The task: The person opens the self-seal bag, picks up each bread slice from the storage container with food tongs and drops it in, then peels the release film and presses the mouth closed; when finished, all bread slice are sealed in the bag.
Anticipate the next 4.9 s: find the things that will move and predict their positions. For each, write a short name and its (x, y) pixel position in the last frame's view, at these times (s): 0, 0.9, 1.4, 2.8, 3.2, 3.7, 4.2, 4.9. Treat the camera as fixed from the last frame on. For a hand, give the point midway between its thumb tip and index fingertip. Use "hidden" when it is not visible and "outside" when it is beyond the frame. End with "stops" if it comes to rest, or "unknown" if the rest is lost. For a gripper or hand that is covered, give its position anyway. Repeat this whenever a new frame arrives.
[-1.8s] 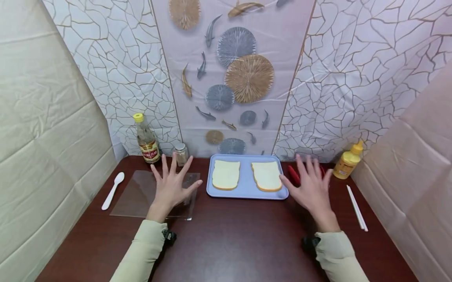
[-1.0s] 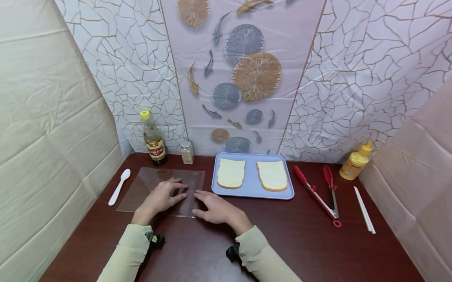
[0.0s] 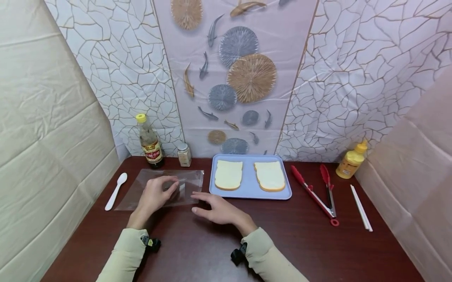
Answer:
red food tongs: (319, 193) (319, 193) (320, 192) (285, 195) (281, 197) (280, 196) (281, 194) (286, 190)
right hand: (198, 201) (322, 178) (326, 188) (290, 191) (286, 194) (286, 194) (287, 193) (292, 192)

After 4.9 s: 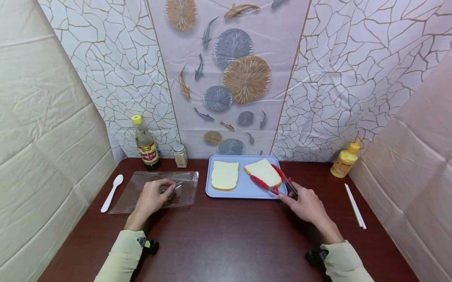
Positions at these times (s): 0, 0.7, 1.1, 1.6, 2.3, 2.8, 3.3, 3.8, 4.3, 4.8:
clear self-seal plastic bag: (156, 191) (157, 191) (157, 191) (159, 189) (159, 188) (159, 189) (160, 191) (164, 189) (166, 188) (168, 184)
white bread slice: (263, 173) (249, 168) (219, 176) (203, 190) (188, 192) (185, 192) (179, 192) (175, 190) (174, 188) (177, 185)
red food tongs: (281, 189) (271, 183) (243, 186) (227, 197) (210, 196) (207, 197) (199, 196) (194, 194) (192, 194) (194, 191)
right hand: (287, 192) (279, 182) (250, 186) (235, 195) (219, 195) (215, 195) (208, 193) (203, 192) stops

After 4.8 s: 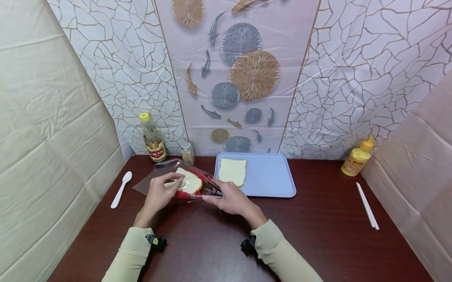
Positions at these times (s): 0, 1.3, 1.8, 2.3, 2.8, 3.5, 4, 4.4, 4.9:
clear self-seal plastic bag: (175, 182) (174, 184) (175, 182) (179, 183) (182, 186) (182, 188) (183, 189) (181, 189) (175, 188)
white bread slice: (184, 183) (184, 188) (181, 182) (184, 180) (184, 185) (184, 186) (182, 190) (178, 188) (170, 187)
red food tongs: (201, 189) (201, 192) (199, 189) (201, 189) (200, 191) (200, 193) (210, 191) (231, 197) (241, 184)
left hand: (189, 177) (192, 177) (193, 179) (196, 180) (197, 181) (199, 182) (197, 180) (198, 183) (192, 180)
right hand: (211, 191) (210, 191) (209, 189) (209, 189) (208, 191) (209, 191) (218, 192) (238, 197) (248, 185)

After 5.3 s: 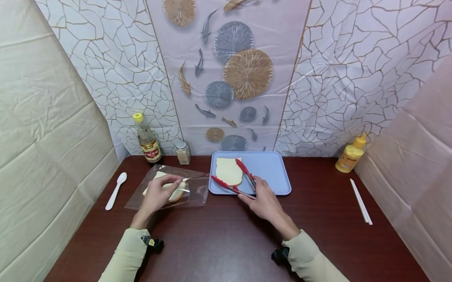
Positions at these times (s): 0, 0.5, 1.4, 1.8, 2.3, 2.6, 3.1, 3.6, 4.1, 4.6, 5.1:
white bread slice: (229, 172) (235, 169) (235, 167) (233, 167) (218, 183) (217, 189) (215, 188) (207, 191) (196, 189) (193, 189) (192, 188)
red food tongs: (243, 183) (262, 187) (256, 177) (259, 176) (251, 186) (249, 189) (246, 189) (237, 193) (225, 190) (222, 192) (221, 191)
right hand: (250, 185) (269, 188) (263, 179) (266, 177) (259, 187) (257, 190) (253, 191) (244, 193) (232, 191) (230, 191) (228, 191)

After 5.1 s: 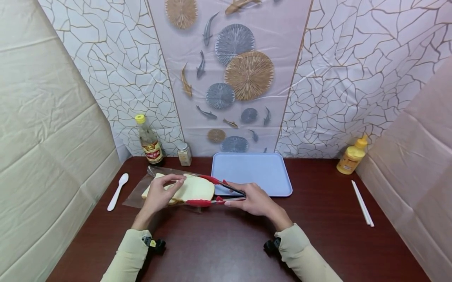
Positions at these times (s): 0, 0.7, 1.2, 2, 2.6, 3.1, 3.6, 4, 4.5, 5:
white bread slice: (194, 189) (177, 186) (172, 185) (166, 185) (165, 185) (163, 186) stops
red food tongs: (222, 192) (201, 191) (195, 190) (189, 189) (202, 190) (240, 192) (299, 184) (324, 182) (321, 184) (319, 186)
right hand: (230, 192) (209, 190) (203, 189) (198, 191) (210, 191) (247, 193) (305, 187) (330, 185) (327, 185) (325, 188)

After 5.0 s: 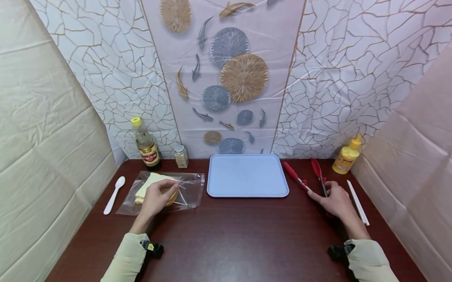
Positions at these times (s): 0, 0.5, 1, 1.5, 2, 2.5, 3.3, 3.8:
left hand: (184, 184) (187, 183) (202, 172) (202, 176) (201, 175) (201, 177) (203, 182) (199, 178)
right hand: (321, 187) (311, 172) (237, 172) (206, 182) (205, 178) (201, 179) (205, 185) (204, 183)

